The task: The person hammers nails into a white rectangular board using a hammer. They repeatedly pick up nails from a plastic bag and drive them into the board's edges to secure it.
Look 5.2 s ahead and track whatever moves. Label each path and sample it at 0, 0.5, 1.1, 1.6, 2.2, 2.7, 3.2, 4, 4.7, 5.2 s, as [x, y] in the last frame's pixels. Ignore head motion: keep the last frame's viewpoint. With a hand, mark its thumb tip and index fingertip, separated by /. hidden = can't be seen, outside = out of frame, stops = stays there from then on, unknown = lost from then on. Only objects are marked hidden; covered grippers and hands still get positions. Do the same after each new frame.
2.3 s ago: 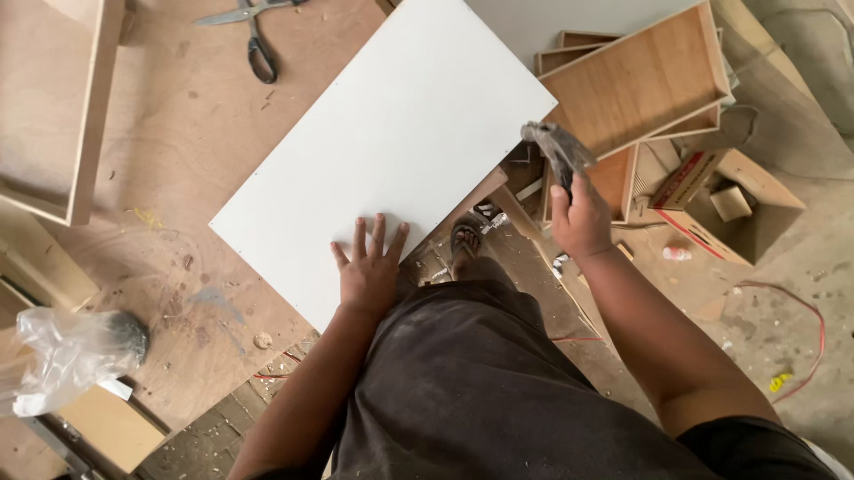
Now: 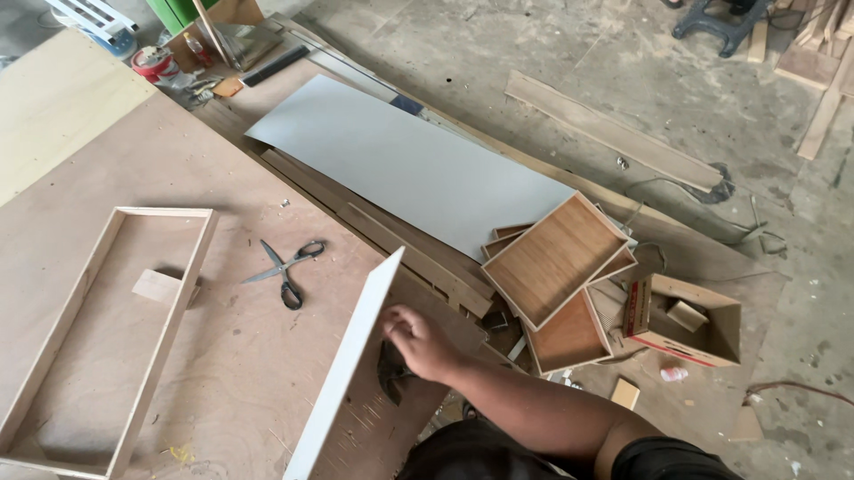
white-faced plywood board: hidden [334, 347] [298, 360] [198, 372] [179, 301] [358, 292] [271, 331] [260, 390] [274, 364] [280, 332]
right hand: [388, 329]/[386, 318] [352, 334]/[348, 332] [343, 301]/[347, 305] [381, 291]/[373, 295] [292, 362]/[301, 362] [415, 347]/[418, 354] [400, 386]/[401, 370] [366, 424]/[371, 420] [380, 426]/[392, 420] [375, 421]/[391, 410]

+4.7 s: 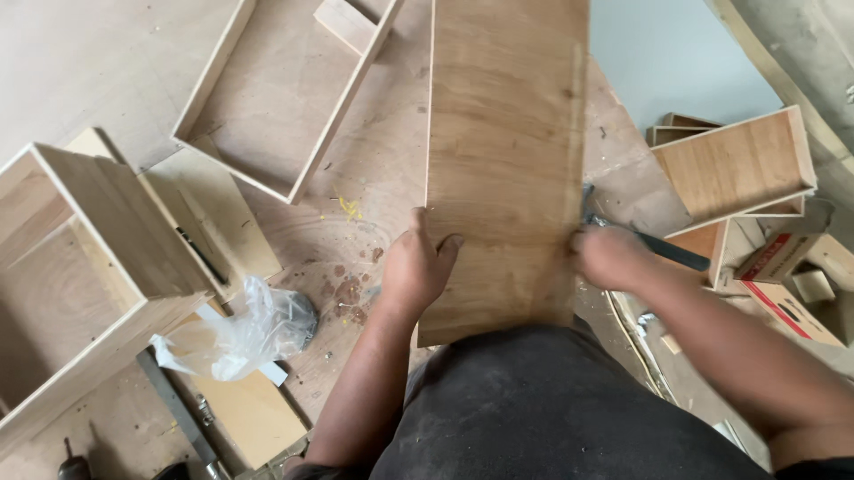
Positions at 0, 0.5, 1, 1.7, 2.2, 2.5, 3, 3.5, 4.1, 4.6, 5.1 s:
white-faced plywood board: [504, 153] [557, 114] [516, 124] [570, 129] [573, 184] [731, 160] [734, 158] [671, 89] [477, 147] [526, 160] [414, 178]
claw hammer with black handle: [640, 240] [640, 240] [611, 245] hidden hidden hidden [601, 251] stops
shallow rectangular wooden frame: [287, 67] [287, 67] [287, 67] [287, 67] [287, 67] [319, 60] [417, 188] [427, 216] [371, 275] [371, 275] hidden
left hand: [458, 239]/[428, 217] [475, 251]/[448, 237] [458, 257]/[449, 245] [464, 193]/[467, 188] unknown
right hand: [578, 258]/[589, 257] [589, 252]/[597, 248] [629, 249]/[639, 268] [665, 245]/[666, 246] [671, 266]/[650, 277] [745, 279]/[723, 288] [810, 246]/[809, 234] [758, 198]/[743, 205] [584, 223]/[585, 226] [506, 203]/[481, 207] [464, 186]/[481, 167]

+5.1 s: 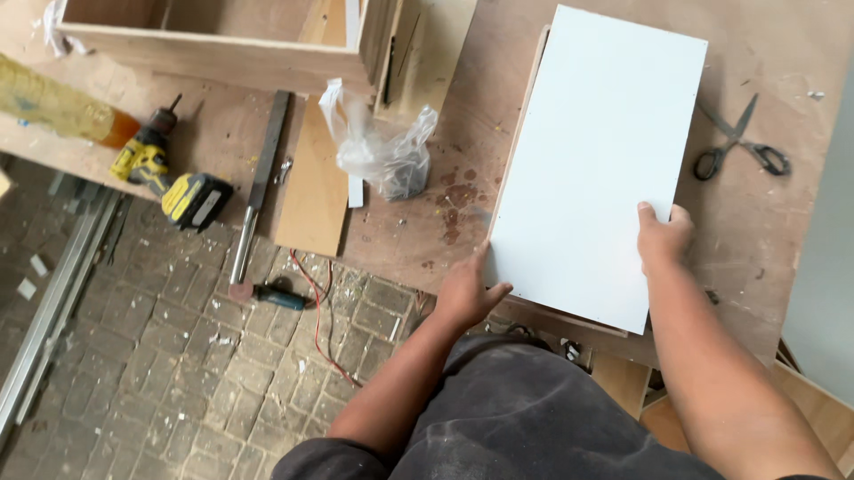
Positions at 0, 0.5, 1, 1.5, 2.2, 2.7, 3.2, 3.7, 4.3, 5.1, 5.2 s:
white-faced plywood board: [600, 167] [590, 179] [597, 166] [600, 166] [591, 172] [582, 180] [586, 172] [591, 165] stops
bunch of small nails: hidden hidden hidden hidden hidden hidden hidden hidden hidden [435, 110] [459, 118]
left hand: [510, 288]/[487, 241] [484, 310]/[491, 276] [486, 292]/[492, 259] [491, 292]/[493, 254] [486, 287]/[490, 273] [485, 284]/[490, 278] [486, 282]/[487, 269] [390, 150]/[400, 143] [399, 182]/[404, 179] [440, 107]/[440, 118] [459, 118]/[459, 129]
right hand: [642, 205]/[664, 206] [627, 237]/[662, 228] [613, 303]/[644, 282] [616, 309]/[645, 284] [609, 317]/[651, 275] [602, 312]/[646, 272] [605, 308]/[635, 272] [605, 308]/[649, 286] [628, 358]/[645, 356] [678, 310]/[693, 303] [678, 310]/[694, 302]

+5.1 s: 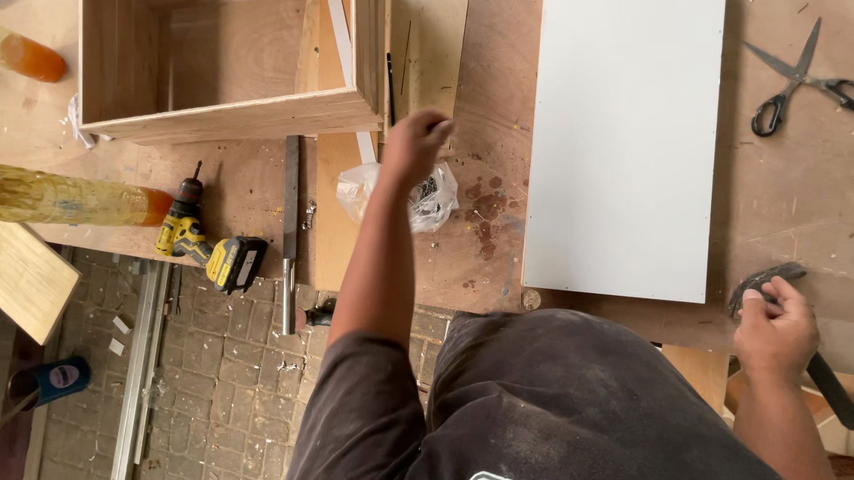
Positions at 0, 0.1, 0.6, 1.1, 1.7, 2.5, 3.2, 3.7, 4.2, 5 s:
claw hammer with black handle: [797, 336] [797, 336] [797, 336] [797, 336] [797, 336] [800, 335] [795, 336] [843, 394] [812, 376] [742, 313]
bunch of small nails: [444, 129] [471, 128] [482, 159] stops
left hand: [449, 127]/[452, 137] [472, 130]/[473, 141] [467, 157]/[469, 140] [407, 187]/[401, 176] [471, 169]/[471, 171] [466, 167]/[471, 169] [418, 173]/[425, 184] [487, 176]/[487, 188] [512, 178]/[502, 173] [555, 215]/[553, 216]
right hand: [756, 294]/[774, 282] [757, 294]/[775, 282] [746, 333]/[756, 326] [753, 310]/[764, 301] [803, 357]/[816, 350] [778, 337]/[810, 327] [778, 336]/[792, 334] [839, 387]/[821, 396] [769, 354]/[778, 370] [705, 306]/[718, 310]

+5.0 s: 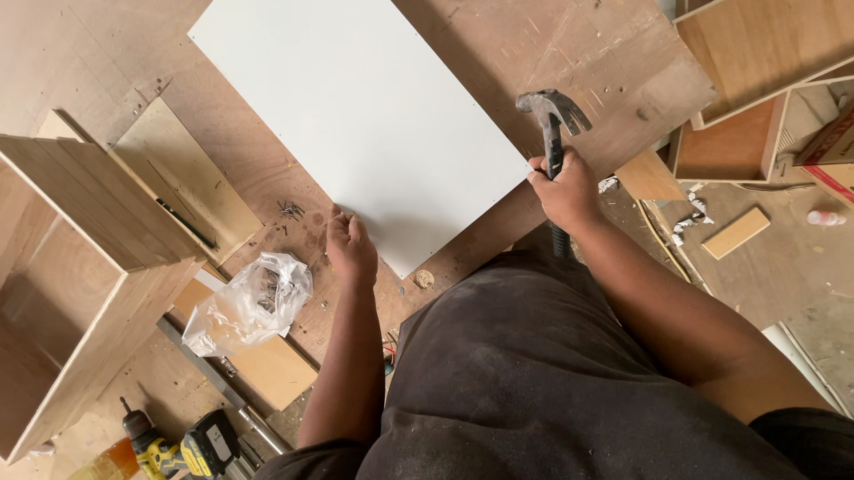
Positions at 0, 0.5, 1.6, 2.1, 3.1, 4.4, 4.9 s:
white-faced plywood board: [360, 107] [367, 104] [388, 83] [384, 84] [383, 86] [367, 89] [351, 100]
claw hammer with black handle: [554, 160] [558, 159] [657, 191] [574, 168] [570, 170] [600, 211] [569, 205]
left hand: [354, 220]/[358, 220] [356, 220]/[359, 219] [532, 170]/[536, 168] [532, 160]/[531, 161] [536, 156]/[532, 157] [532, 172]/[532, 154] [529, 170]/[532, 152]
right hand: [532, 174]/[542, 170] [533, 172]/[545, 170] [620, 203]/[629, 203] [548, 173]/[558, 173] [547, 170]/[557, 175] [586, 214]/[600, 205] [565, 223]/[578, 188]

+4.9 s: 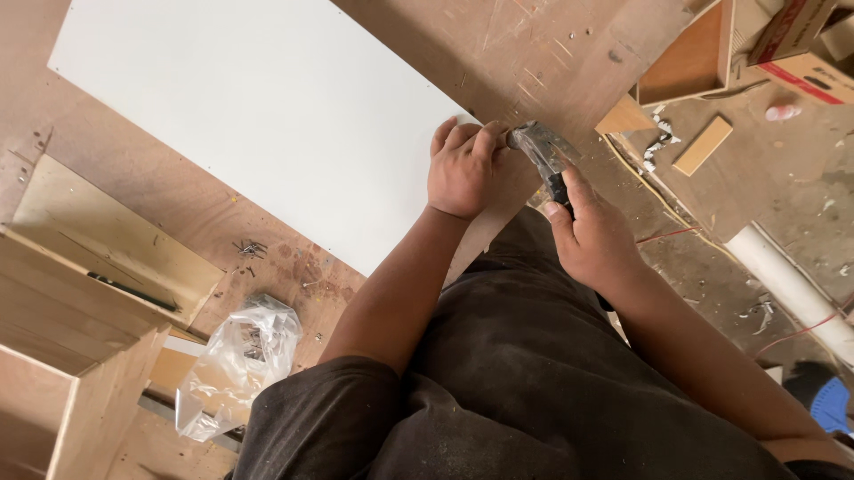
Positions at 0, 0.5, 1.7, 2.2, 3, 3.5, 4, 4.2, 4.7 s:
white-faced plywood board: [274, 107] [266, 111] [270, 113] [274, 121] [282, 123] [282, 119] [278, 111] [279, 115] [306, 151]
claw hammer with black handle: [556, 183] [555, 186] [567, 184] [563, 188] [564, 200] [566, 190] [603, 170] [633, 174] [623, 177]
left hand: [499, 145]/[499, 125] [497, 145]/[497, 120] [503, 146]/[504, 146] [508, 153]/[485, 142] [504, 155]/[490, 137] [501, 154]/[490, 134] [508, 160]/[494, 132] [527, 146]/[525, 137] [512, 198]/[507, 196]
right hand: [555, 203]/[561, 159] [551, 203]/[561, 163] [560, 205]/[572, 174] [559, 211]/[573, 178] [555, 219]/[563, 182] [551, 208]/[562, 174] [589, 181]/[600, 145] [623, 184]/[638, 152] [607, 193]/[615, 164]

